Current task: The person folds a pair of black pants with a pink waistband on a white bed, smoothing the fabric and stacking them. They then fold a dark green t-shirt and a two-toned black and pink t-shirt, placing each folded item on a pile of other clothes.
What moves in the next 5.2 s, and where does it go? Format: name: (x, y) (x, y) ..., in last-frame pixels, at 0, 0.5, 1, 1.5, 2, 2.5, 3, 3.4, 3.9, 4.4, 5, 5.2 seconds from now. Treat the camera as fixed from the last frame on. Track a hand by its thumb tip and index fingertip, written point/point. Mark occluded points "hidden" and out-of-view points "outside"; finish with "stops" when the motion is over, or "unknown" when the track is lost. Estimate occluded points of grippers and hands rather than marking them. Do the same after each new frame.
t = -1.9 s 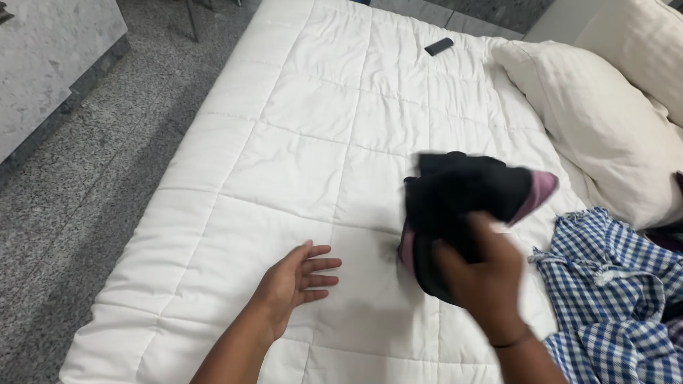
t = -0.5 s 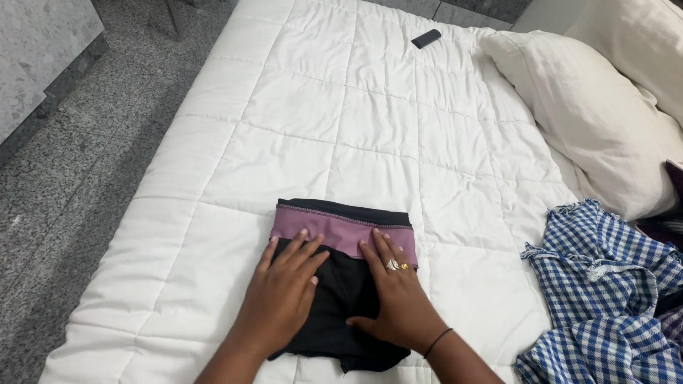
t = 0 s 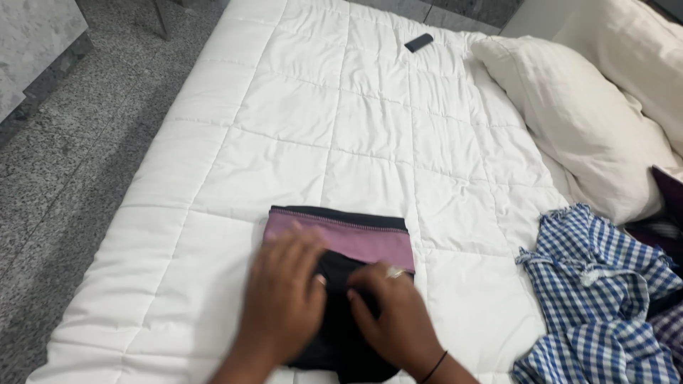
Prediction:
left hand: (324, 281)/(319, 239) (331, 324)/(313, 234) (329, 316)/(322, 245) (329, 312)/(323, 244) (327, 309)/(323, 241) (327, 326)/(322, 239) (350, 306)/(357, 267) (326, 275)/(315, 231) (324, 287)/(312, 234) (314, 284)/(314, 238) (297, 267)/(266, 216) (321, 292)/(319, 240)
right hand: (350, 300)/(359, 266) (407, 269)/(400, 250) (416, 267)/(413, 266) (419, 268)/(413, 262) (434, 247)/(430, 246) (413, 245)/(408, 255) (390, 271)/(375, 273) (411, 241)/(403, 222) (355, 282)/(363, 235) (347, 274)/(359, 231) (398, 245)/(410, 218) (344, 276)/(345, 229)

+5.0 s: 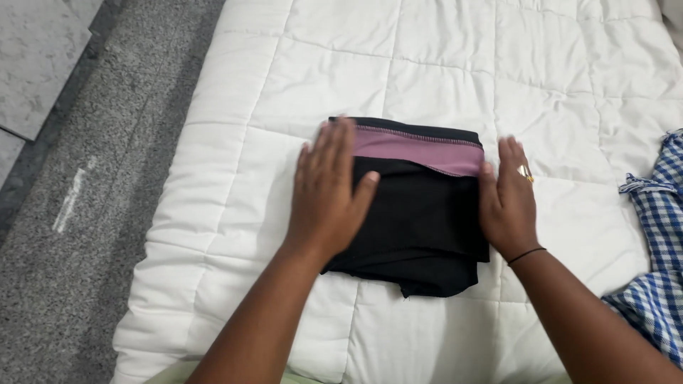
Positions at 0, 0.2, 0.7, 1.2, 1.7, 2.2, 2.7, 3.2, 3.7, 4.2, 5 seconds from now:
black pants with pink waistband: (408, 208) (408, 194) (414, 202) (417, 211) (410, 208) (568, 267) hidden outside outside outside hidden
left hand: (376, 175)/(348, 121) (397, 203)/(400, 151) (378, 176)/(362, 130) (388, 193)/(358, 145) (373, 190)/(343, 173) (436, 232)/(423, 186) unknown
right hand: (482, 165)/(499, 138) (424, 186)/(429, 140) (487, 169)/(498, 138) (445, 200)/(456, 157) (474, 195)/(460, 201) (679, 276)/(648, 228) unknown

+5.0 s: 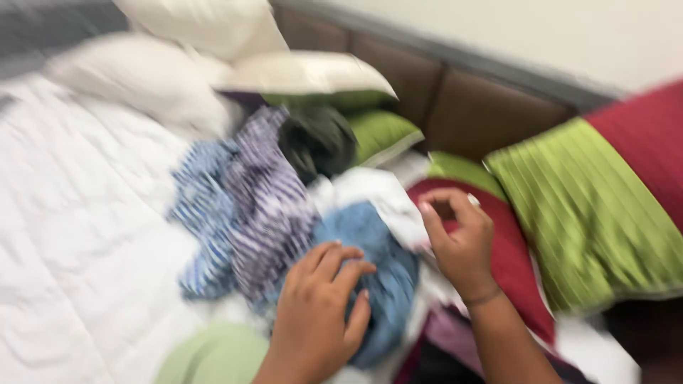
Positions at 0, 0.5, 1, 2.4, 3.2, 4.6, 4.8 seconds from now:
dark green t-shirt: (317, 142) (317, 142) (313, 148) outside (148, 337) hidden hidden
left hand: (366, 298)/(372, 270) (296, 193)/(301, 173) (279, 215)/(259, 201) outside outside unknown
right hand: (424, 205)/(427, 202) (327, 148)/(333, 131) (331, 113)/(330, 99) (106, 217)/(108, 189) (177, 239)/(161, 233) unknown

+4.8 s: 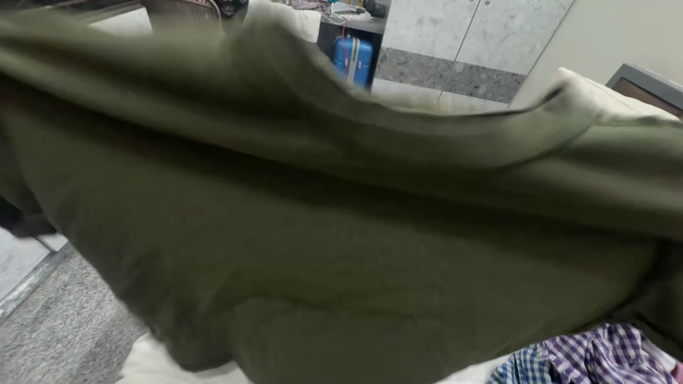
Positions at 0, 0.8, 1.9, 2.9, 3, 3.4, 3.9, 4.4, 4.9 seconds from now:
dark green t-shirt: hidden (317, 273) (339, 264) (346, 302) (347, 303) (344, 310) (338, 306) (332, 302) (331, 304)

